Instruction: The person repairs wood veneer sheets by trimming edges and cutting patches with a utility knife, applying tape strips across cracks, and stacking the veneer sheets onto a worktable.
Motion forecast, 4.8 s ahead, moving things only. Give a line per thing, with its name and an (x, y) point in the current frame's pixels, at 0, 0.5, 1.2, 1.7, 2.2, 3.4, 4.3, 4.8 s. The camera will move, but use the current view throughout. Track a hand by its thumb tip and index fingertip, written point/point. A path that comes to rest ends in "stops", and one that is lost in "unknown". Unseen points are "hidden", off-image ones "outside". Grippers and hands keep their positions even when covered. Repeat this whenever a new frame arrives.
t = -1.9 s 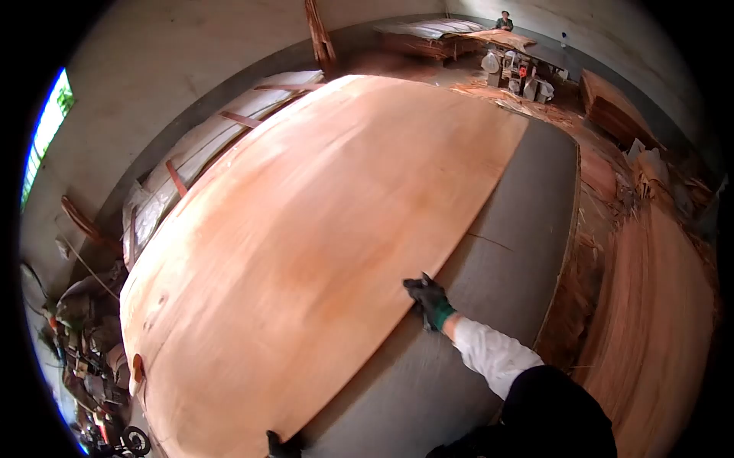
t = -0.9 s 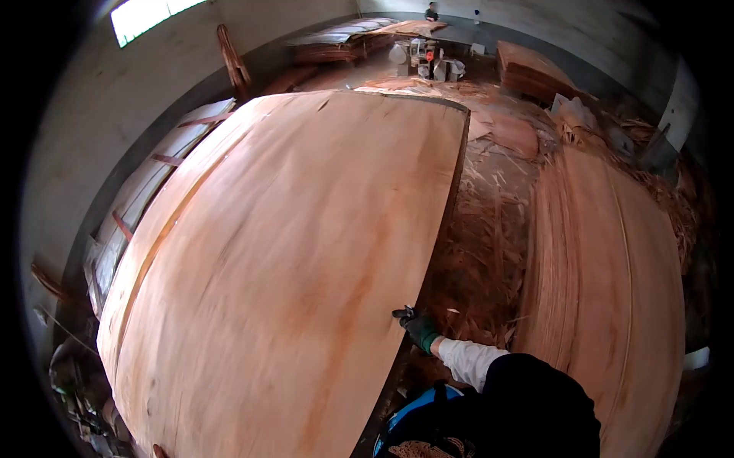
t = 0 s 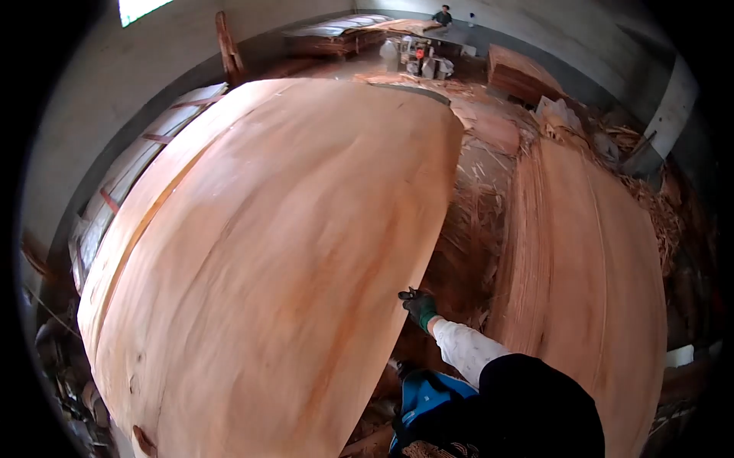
large wood veneer sheet: (270, 246) (276, 260) (269, 244) stops
white tape strip: hidden hidden hidden hidden hidden hidden (400, 111) (416, 105)
utility knife: (411, 292) (437, 303) hidden hidden hidden (438, 86) hidden hidden
left hand: (302, 439)/(290, 445) (329, 454)/outside (321, 284)/(297, 283) (314, 295)/(294, 294) (376, 133)/(364, 127) (412, 114)/(403, 111) (440, 83)/(441, 89) (425, 88)/(426, 93)
right hand: (404, 297)/(398, 293) (435, 314)/(429, 312) (520, 278)/(514, 278) (495, 252)/(488, 250) (510, 199)/(507, 202) (438, 86)/(434, 88) (414, 111)/(409, 113) (429, 102)/(424, 104)

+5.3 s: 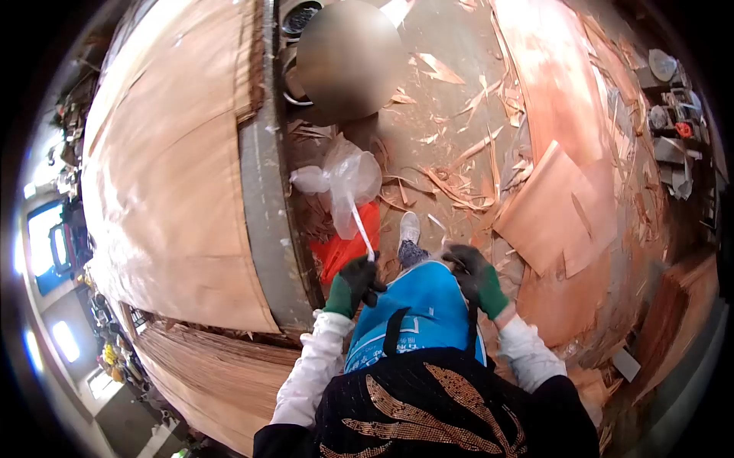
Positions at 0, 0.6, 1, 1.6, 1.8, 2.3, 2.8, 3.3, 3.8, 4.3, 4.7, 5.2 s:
white tape strip: (362, 231) (293, 380) (275, 176) (268, 146) (278, 144) (559, 88) hidden hidden hidden (185, 398) (198, 294) (202, 291)
left hand: (374, 267)/(377, 263) (237, 408)/(229, 396) (251, 205)/(265, 187) (327, 84)/(305, 66) (335, 85)/(318, 71) (324, 81)/(314, 73) (406, 239)/(413, 209) (366, 356)/(377, 343) unknown
right hand: (446, 282)/(441, 265) (373, 253)/(362, 246) (291, 154)/(282, 136) (317, 64)/(328, 59) (333, 49)/(337, 50) (598, 42)/(600, 39) (386, 249)/(369, 221) (360, 362)/(348, 341) unknown

